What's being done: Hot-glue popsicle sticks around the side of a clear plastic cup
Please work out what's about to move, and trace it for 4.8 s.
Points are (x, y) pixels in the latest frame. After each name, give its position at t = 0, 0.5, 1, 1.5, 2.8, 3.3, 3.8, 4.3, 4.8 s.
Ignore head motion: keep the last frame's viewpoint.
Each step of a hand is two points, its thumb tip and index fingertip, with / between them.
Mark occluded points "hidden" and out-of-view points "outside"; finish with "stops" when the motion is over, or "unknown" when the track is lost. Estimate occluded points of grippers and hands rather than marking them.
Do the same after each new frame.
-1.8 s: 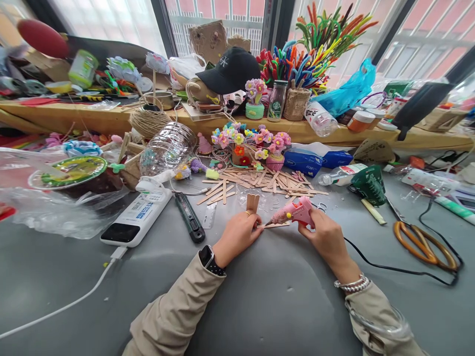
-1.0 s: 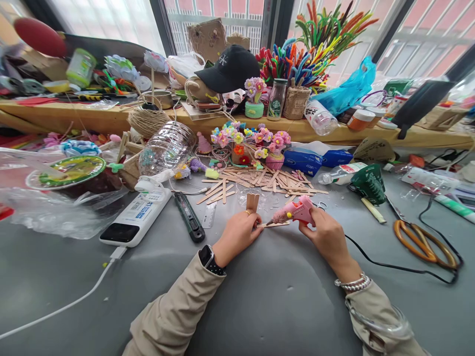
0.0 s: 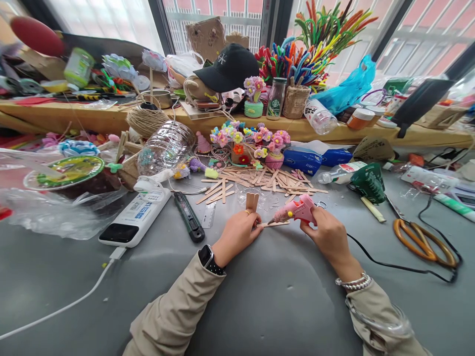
pink hot glue gun: (298, 209) (299, 208) (300, 208) (300, 208) (304, 208) (305, 207) stops
right hand: (306, 217)/(305, 209) (307, 217)/(305, 211) (309, 218)/(306, 212) (309, 218)/(307, 213) (314, 217)/(309, 199) (315, 216)/(310, 209) (317, 217)/(311, 202) (318, 217)/(311, 203) (319, 217)/(314, 208)

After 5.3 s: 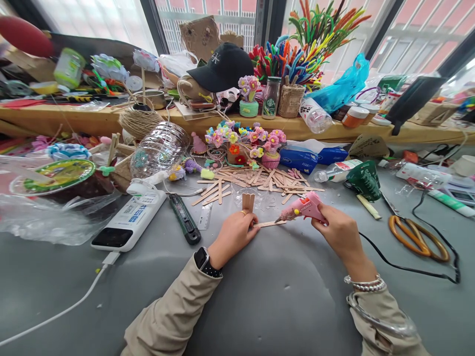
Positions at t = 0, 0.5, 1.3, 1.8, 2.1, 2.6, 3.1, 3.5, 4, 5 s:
right hand: (317, 215)/(311, 206) (316, 216)/(309, 205) (319, 215)/(314, 204) (316, 215)/(316, 206) (314, 214)/(319, 210) (316, 214)/(316, 205) (315, 215)/(314, 209) (317, 215)/(314, 209) (317, 215)/(313, 199) (323, 215)/(320, 209)

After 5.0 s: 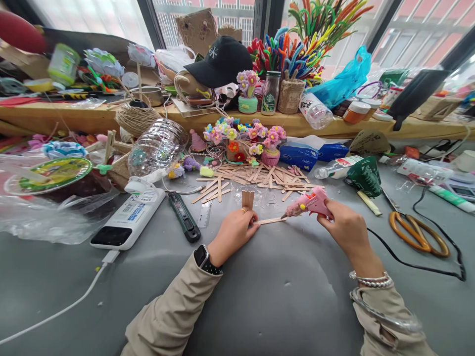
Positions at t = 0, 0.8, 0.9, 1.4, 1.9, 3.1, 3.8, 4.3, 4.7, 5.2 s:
pink hot glue gun: (310, 202) (312, 202) (312, 202) (313, 201) (314, 202) (326, 195) (315, 198) stops
right hand: (323, 212)/(320, 206) (325, 211)/(321, 203) (325, 211)/(322, 204) (327, 212)/(322, 203) (327, 211)/(323, 201) (319, 205)/(331, 205) (311, 208)/(321, 205) (304, 207)/(321, 193) (303, 207)/(313, 192) (306, 206)/(321, 195)

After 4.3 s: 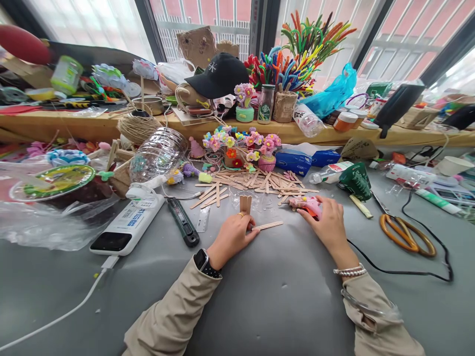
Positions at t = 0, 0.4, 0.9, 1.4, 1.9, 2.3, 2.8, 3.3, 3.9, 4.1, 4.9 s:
pink hot glue gun: (308, 205) (306, 205) (309, 204) (309, 204) (308, 201) (291, 207) (289, 206) stops
right hand: (300, 211)/(315, 197) (298, 211)/(307, 196) (301, 210)/(315, 199) (306, 210)/(318, 208) (309, 211)/(318, 202) (296, 217)/(299, 206) (296, 218)/(297, 206) stops

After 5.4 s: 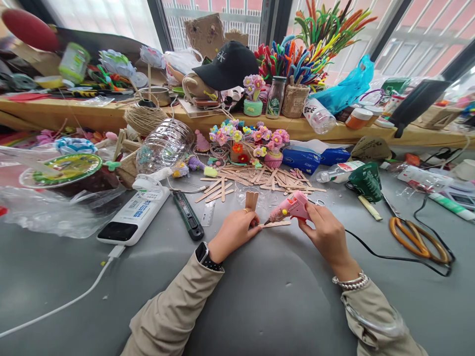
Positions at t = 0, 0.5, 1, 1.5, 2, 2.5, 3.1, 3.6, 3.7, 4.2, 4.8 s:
pink hot glue gun: (292, 206) (292, 206) (292, 206) (294, 205) (294, 206) (294, 205) (296, 205) (300, 204) (302, 204) (304, 204) (315, 203)
right hand: (303, 215)/(302, 204) (303, 216)/(300, 204) (303, 217)/(301, 203) (305, 216)/(304, 204) (304, 216)/(304, 204) (304, 215)/(305, 204) (306, 215)/(307, 204) (311, 215)/(311, 202) (310, 215)/(312, 202) (310, 214)/(316, 203) (321, 212)/(329, 201)

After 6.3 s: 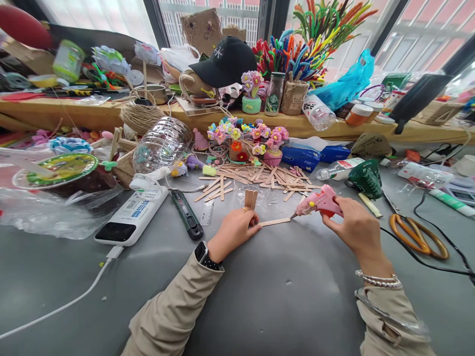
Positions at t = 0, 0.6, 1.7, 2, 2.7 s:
pink hot glue gun: (320, 201) (327, 195) (320, 202) (321, 202) (330, 203)
right hand: (325, 211)/(331, 199) (324, 205)/(334, 199) (316, 209)/(332, 202) (317, 209)/(332, 202) (295, 214)/(291, 206)

